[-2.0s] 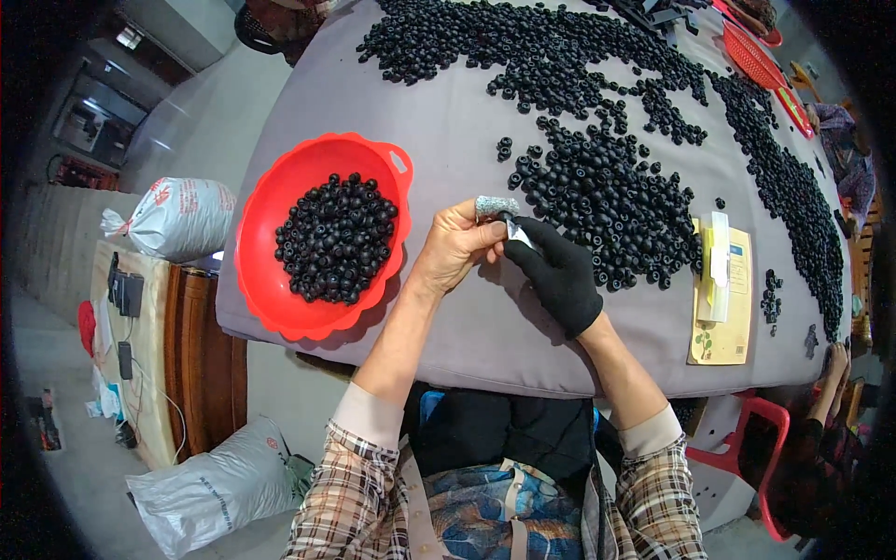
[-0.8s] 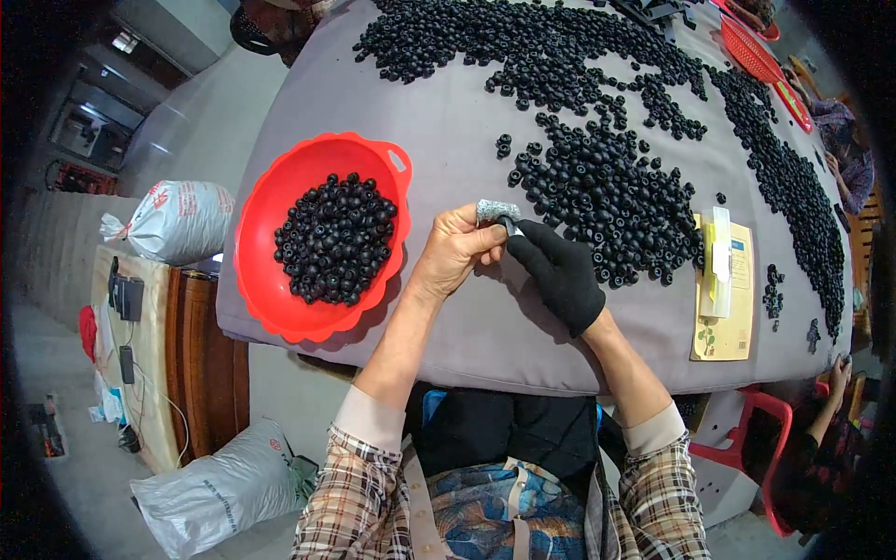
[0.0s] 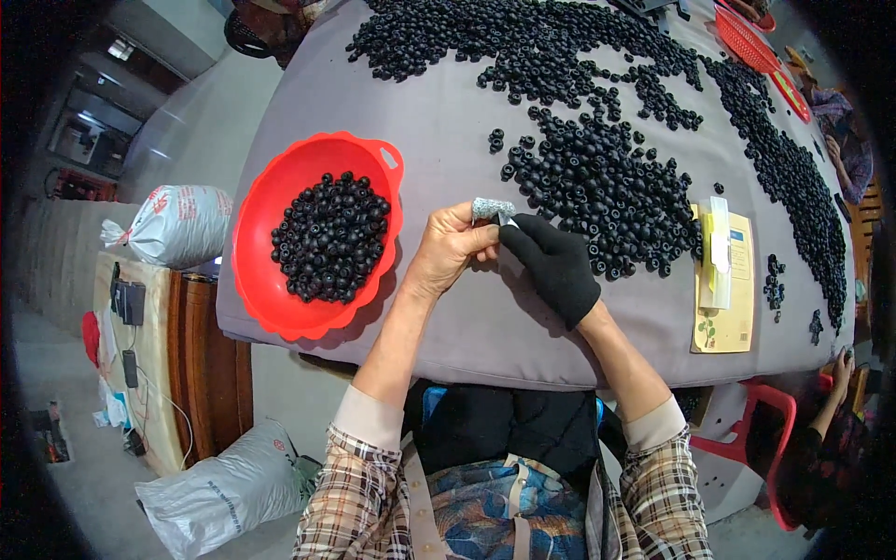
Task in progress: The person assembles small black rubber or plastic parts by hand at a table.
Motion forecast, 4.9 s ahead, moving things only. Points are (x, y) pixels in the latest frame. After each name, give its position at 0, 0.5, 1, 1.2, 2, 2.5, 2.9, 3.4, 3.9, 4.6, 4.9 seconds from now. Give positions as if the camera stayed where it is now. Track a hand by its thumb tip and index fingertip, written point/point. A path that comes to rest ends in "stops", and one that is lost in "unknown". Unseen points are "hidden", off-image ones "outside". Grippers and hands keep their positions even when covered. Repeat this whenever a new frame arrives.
small metal blade: (508, 221) (502, 228) (514, 213) (518, 211) (522, 206) (522, 209) (536, 207) (524, 212) (514, 218) stops
small black rubber ring: (498, 218) (494, 215) (493, 215) (455, 243) hidden hidden hidden hidden hidden hidden hidden
small black rubber ring: hidden hidden hidden hidden (506, 172) (489, 189) (517, 212) (505, 200) (503, 203) (501, 207) (501, 210)
left hand: (499, 228)/(504, 218) (493, 223)/(499, 208) (492, 226)/(500, 219) (452, 248)/(457, 230) (508, 181)/(497, 171) (488, 187)/(494, 193) (512, 213)/(523, 212) (502, 206)/(507, 202) unknown
right hand: (508, 244)/(504, 225) (506, 244)/(503, 231) (515, 233)/(512, 222) (518, 256)/(514, 224) (524, 241)/(520, 213) (524, 237)/(519, 214) (523, 227)/(526, 211) (521, 231)/(522, 211) (517, 232)/(514, 216) stops

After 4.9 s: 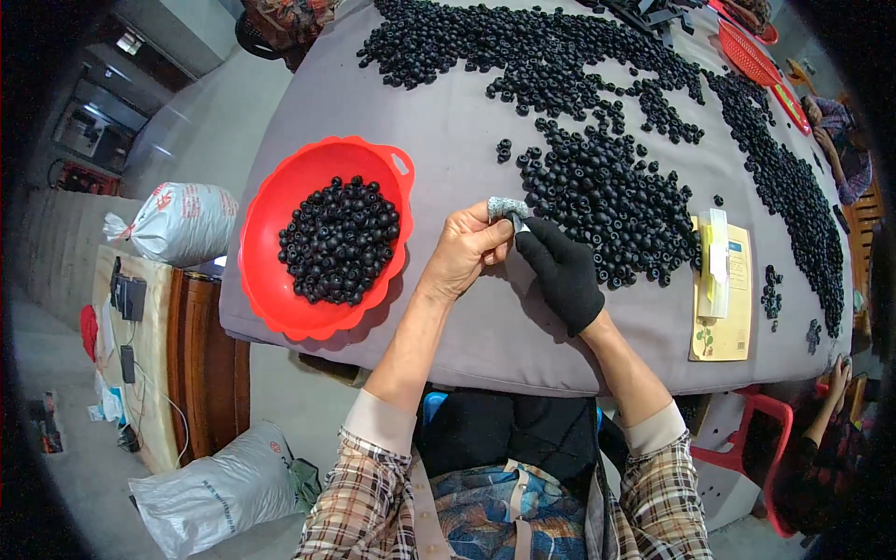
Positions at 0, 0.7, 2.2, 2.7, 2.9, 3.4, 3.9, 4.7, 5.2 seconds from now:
small metal blade: (519, 225) (523, 221) (537, 212) (545, 210) (556, 203) (552, 208) (545, 212) stops
small black rubber ring: (511, 218) (514, 220) (495, 234) hidden hidden hidden hidden hidden hidden
left hand: (514, 220)/(521, 215) (515, 226)/(525, 216) (495, 241)/(499, 238) (390, 233)/(383, 217) (487, 231)/(483, 217) (530, 208)/(529, 191) (529, 207)/(523, 192) (531, 210)/(531, 198) (520, 203)/(529, 189)
right hand: (526, 245)/(521, 221) (527, 243)/(523, 224) (537, 244)/(530, 220) (542, 227)/(542, 215) (556, 221)/(553, 210) (548, 233)/(546, 213) (542, 235)/(542, 217) stops

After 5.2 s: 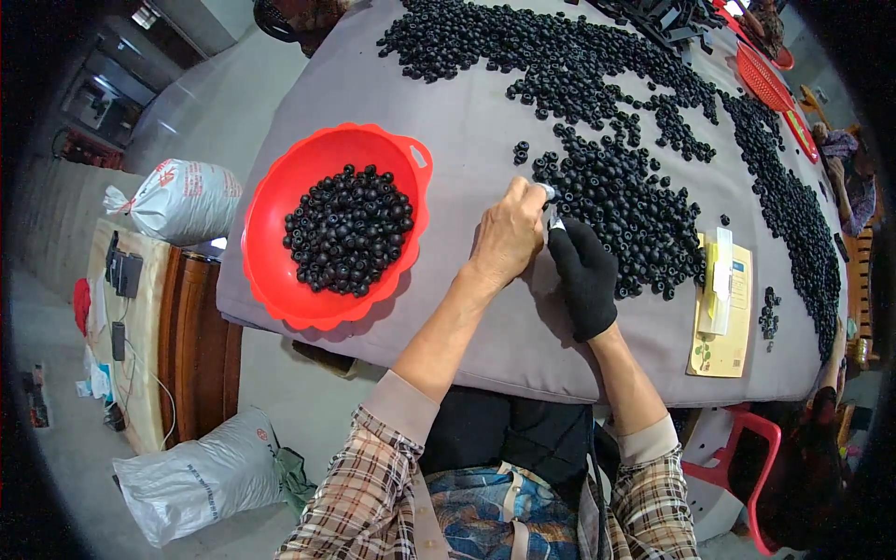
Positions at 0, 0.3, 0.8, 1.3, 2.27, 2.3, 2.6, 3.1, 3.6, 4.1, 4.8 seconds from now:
small black rubber ring: (546, 206) (548, 203) (554, 217) (542, 206) (540, 211) (540, 211) (540, 212) (539, 215) (540, 215) (536, 208) (528, 197)
left hand: (533, 206)/(542, 193) (539, 206)/(549, 201) (553, 221)/(560, 216) (542, 209)/(549, 203) (540, 214)/(546, 208) (540, 213)/(546, 208) (540, 217)/(546, 211) (539, 218)/(546, 215) (541, 220)/(548, 218) (538, 212)/(545, 207) (528, 199)/(537, 198)

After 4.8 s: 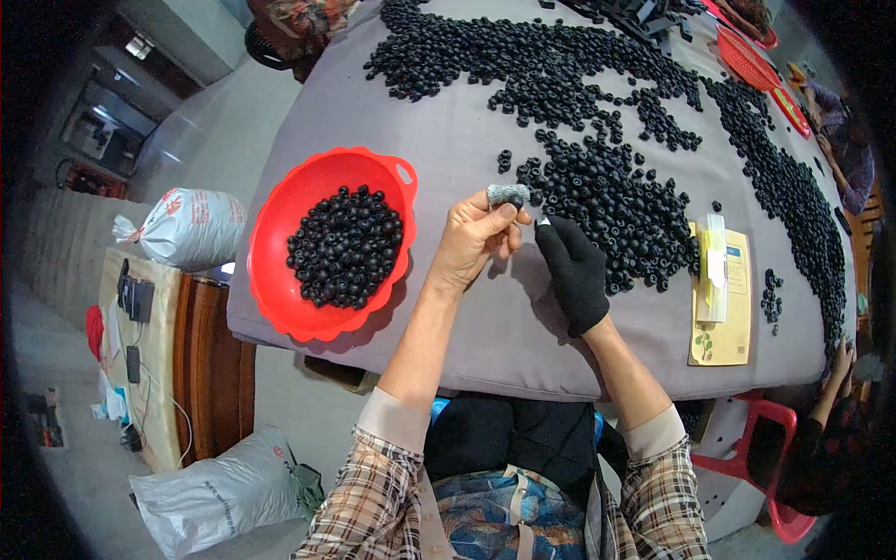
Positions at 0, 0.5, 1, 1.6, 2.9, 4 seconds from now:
small metal blade: (543, 220) (548, 216) (562, 211) (577, 207) (563, 224) (546, 228)
small black rubber ring: (515, 203) (421, 246) hidden hidden hidden hidden
small black rubber ring: hidden hidden hidden (552, 227) (541, 221) (525, 212)
left hand: (516, 204)/(524, 203) (423, 251)/(422, 234) (459, 231)/(454, 209) (545, 234)/(541, 220) (538, 238)/(540, 207) (520, 215)/(526, 206)
right hand: (546, 238)/(545, 226) (545, 237)/(546, 226) (557, 235)/(558, 220) (569, 233)/(567, 217) (547, 231)/(548, 222) (533, 243)/(539, 222)

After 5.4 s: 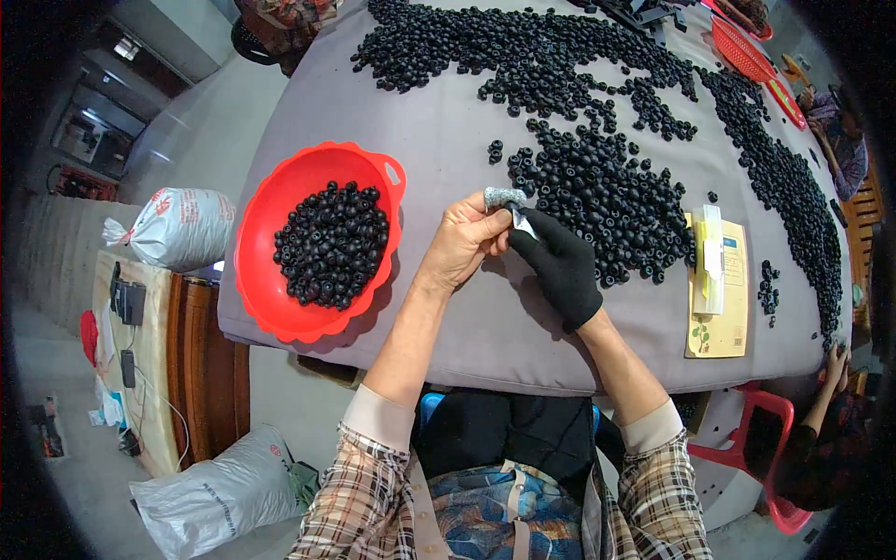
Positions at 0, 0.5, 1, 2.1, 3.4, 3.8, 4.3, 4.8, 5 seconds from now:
small metal blade: (521, 221) (520, 221) (520, 220) (522, 220) (529, 214) (541, 208) (577, 192) (555, 200) (549, 202)
small black rubber ring: (511, 207) (509, 208) (510, 212) (511, 217) (488, 228) hidden hidden hidden hidden
left hand: (508, 209)/(518, 202) (508, 209)/(518, 204) (511, 214)/(520, 209) (513, 223)/(523, 213) (487, 235)/(491, 226) (381, 234)/(368, 218) (537, 229)/(532, 219) (527, 222)/(522, 217) (522, 226)/(526, 220)
right hand: (518, 238)/(517, 214) (521, 236)/(519, 215) (521, 239)/(518, 221) (520, 250)/(516, 225) (521, 263)/(525, 224) (540, 223)/(537, 216) (559, 231)/(566, 202) (542, 244)/(550, 209) (537, 251)/(544, 211)

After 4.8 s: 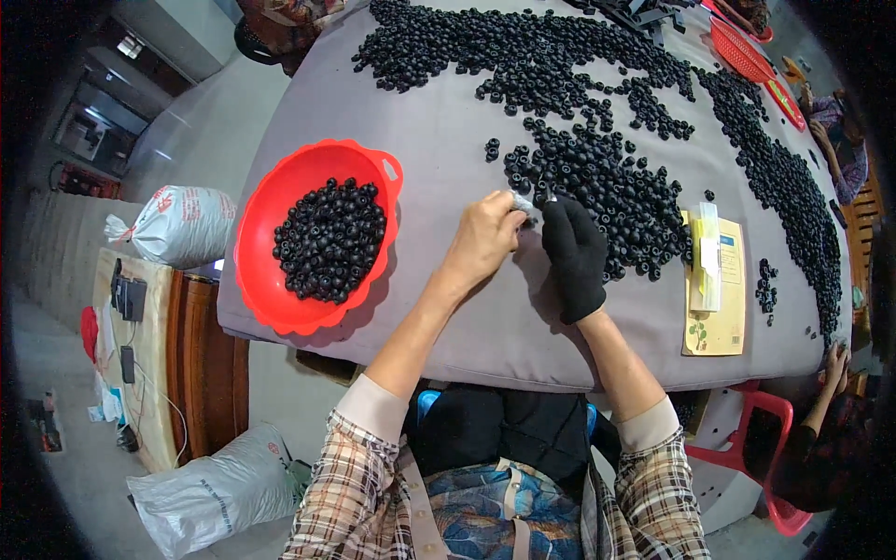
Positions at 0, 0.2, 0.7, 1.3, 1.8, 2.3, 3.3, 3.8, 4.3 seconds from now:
small metal blade: (550, 197) (544, 199) (575, 186) (544, 204) (541, 211) (543, 203) (519, 216) stops
left hand: (523, 219)/(518, 215) (518, 223)/(522, 218) (539, 247)/(543, 235) (517, 205)/(524, 214) (522, 212)/(528, 215) (519, 213)/(529, 202) (504, 205)/(514, 196) stops
right hand: (537, 241)/(545, 206) (533, 248)/(539, 208) (570, 206)/(562, 202) (536, 215)/(541, 202) (526, 237)/(528, 211) (528, 243)/(530, 208) (520, 233)/(518, 214) stops

